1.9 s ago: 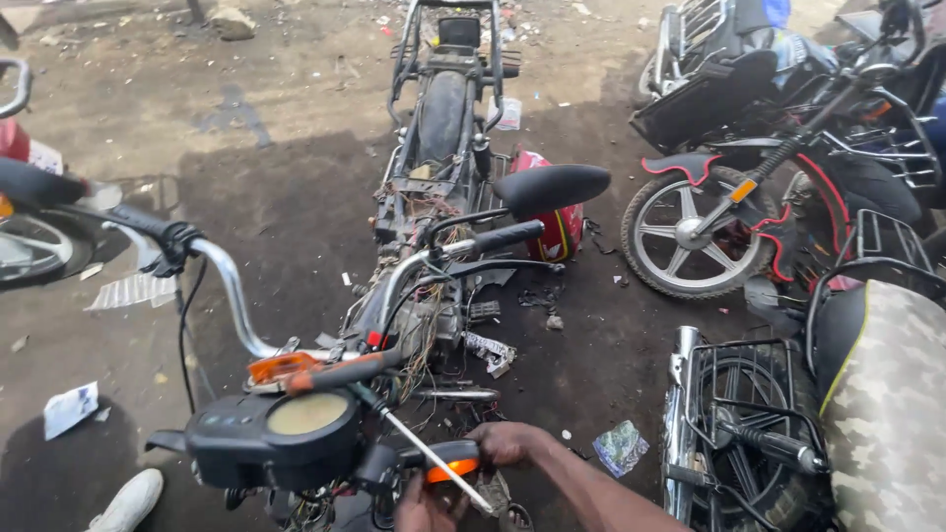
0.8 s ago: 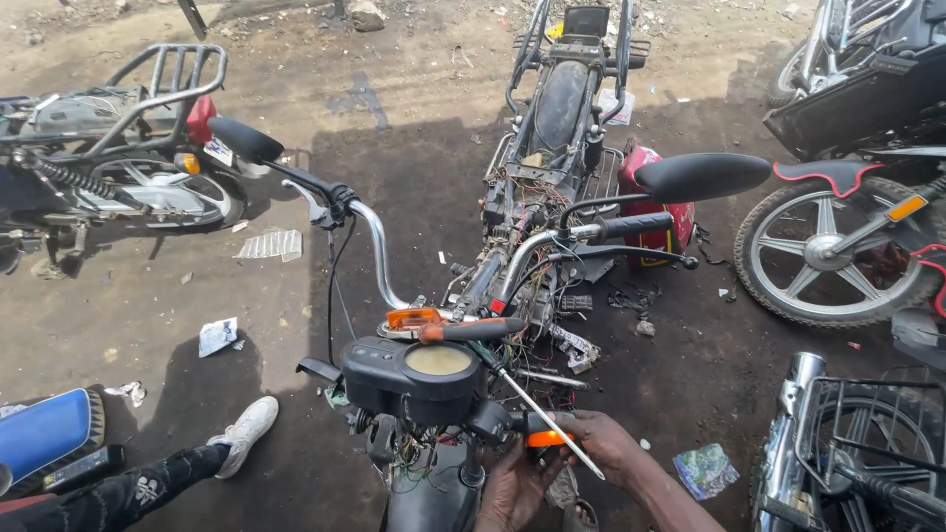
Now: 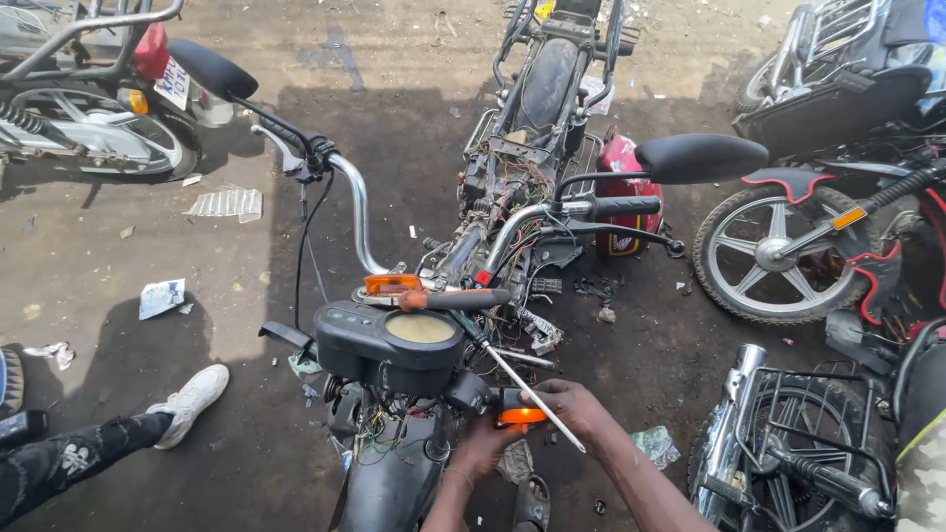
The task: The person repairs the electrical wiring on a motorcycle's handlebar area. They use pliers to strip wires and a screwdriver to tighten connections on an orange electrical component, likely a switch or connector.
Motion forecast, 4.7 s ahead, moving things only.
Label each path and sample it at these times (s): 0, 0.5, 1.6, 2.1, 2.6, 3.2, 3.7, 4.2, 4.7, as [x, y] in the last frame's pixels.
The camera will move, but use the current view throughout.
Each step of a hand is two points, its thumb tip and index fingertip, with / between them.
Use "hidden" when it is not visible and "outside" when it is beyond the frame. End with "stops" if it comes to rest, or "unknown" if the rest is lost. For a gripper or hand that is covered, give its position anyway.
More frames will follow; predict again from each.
left hand: [527, 427]/[517, 414] [500, 426]/[489, 396] [487, 418]/[461, 401] [491, 410]/[474, 403] [525, 406]/[500, 397] [495, 411]/[507, 397] [512, 400]/[529, 390] [511, 404]/[523, 392] [527, 396]/[528, 390]
right hand: [519, 393]/[526, 401] [511, 397]/[527, 402] [512, 400]/[529, 385] [503, 422]/[500, 400] [495, 411]/[499, 398] [513, 404]/[513, 385] [517, 390]/[538, 390] [532, 387]/[571, 385] [549, 395]/[592, 403]

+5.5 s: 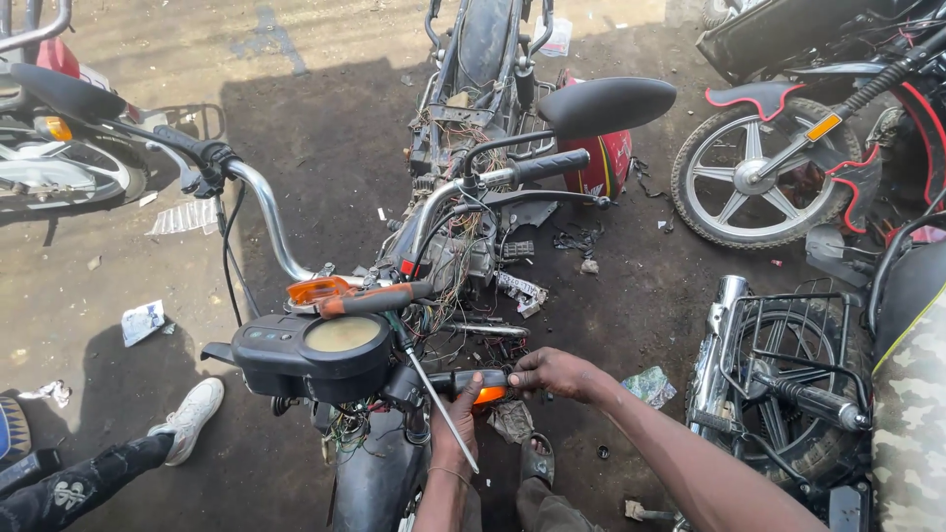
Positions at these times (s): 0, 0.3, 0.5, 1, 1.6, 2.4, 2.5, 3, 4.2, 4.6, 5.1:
left hand: [476, 374]/[464, 367] [472, 374]/[468, 381] [469, 375]/[468, 386] [469, 371]/[472, 376] [469, 398]/[467, 398] [449, 389]/[449, 388] [454, 391]/[452, 389] [446, 388]/[436, 389] [441, 389]/[461, 367] [453, 385]/[462, 375] [455, 375]/[461, 367]
right hand: [506, 380]/[518, 392] [504, 390]/[509, 398] [498, 396]/[499, 404] [484, 401]/[471, 394] [492, 394]/[482, 378] [480, 371]/[482, 371] [479, 371]/[486, 368] [449, 414]/[451, 397] [458, 383]/[485, 359] [478, 372]/[478, 379] [459, 371]/[498, 365]

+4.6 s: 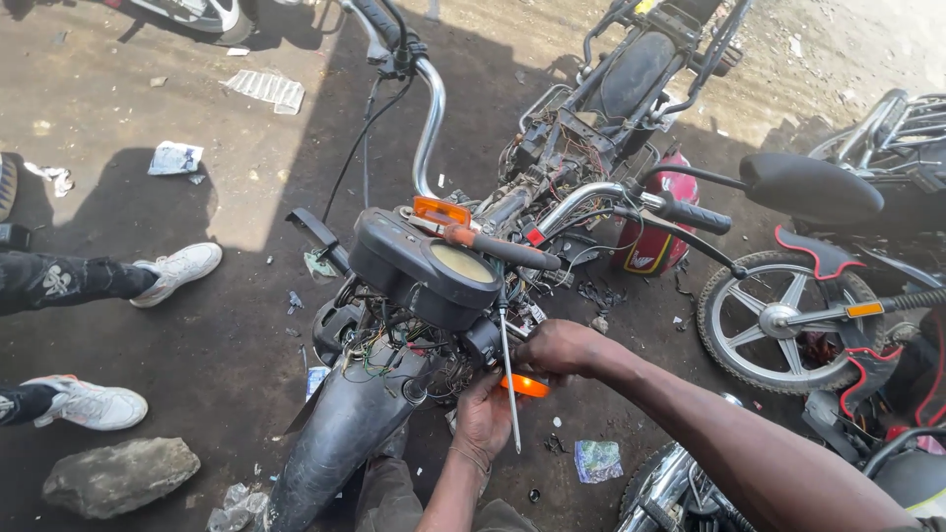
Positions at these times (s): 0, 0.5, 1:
left hand: [499, 368]/[509, 363] [511, 360]/[514, 356] [521, 357]/[500, 358]
right hand: [536, 369]/[528, 375] [522, 359]/[564, 371] [557, 386]/[563, 408]

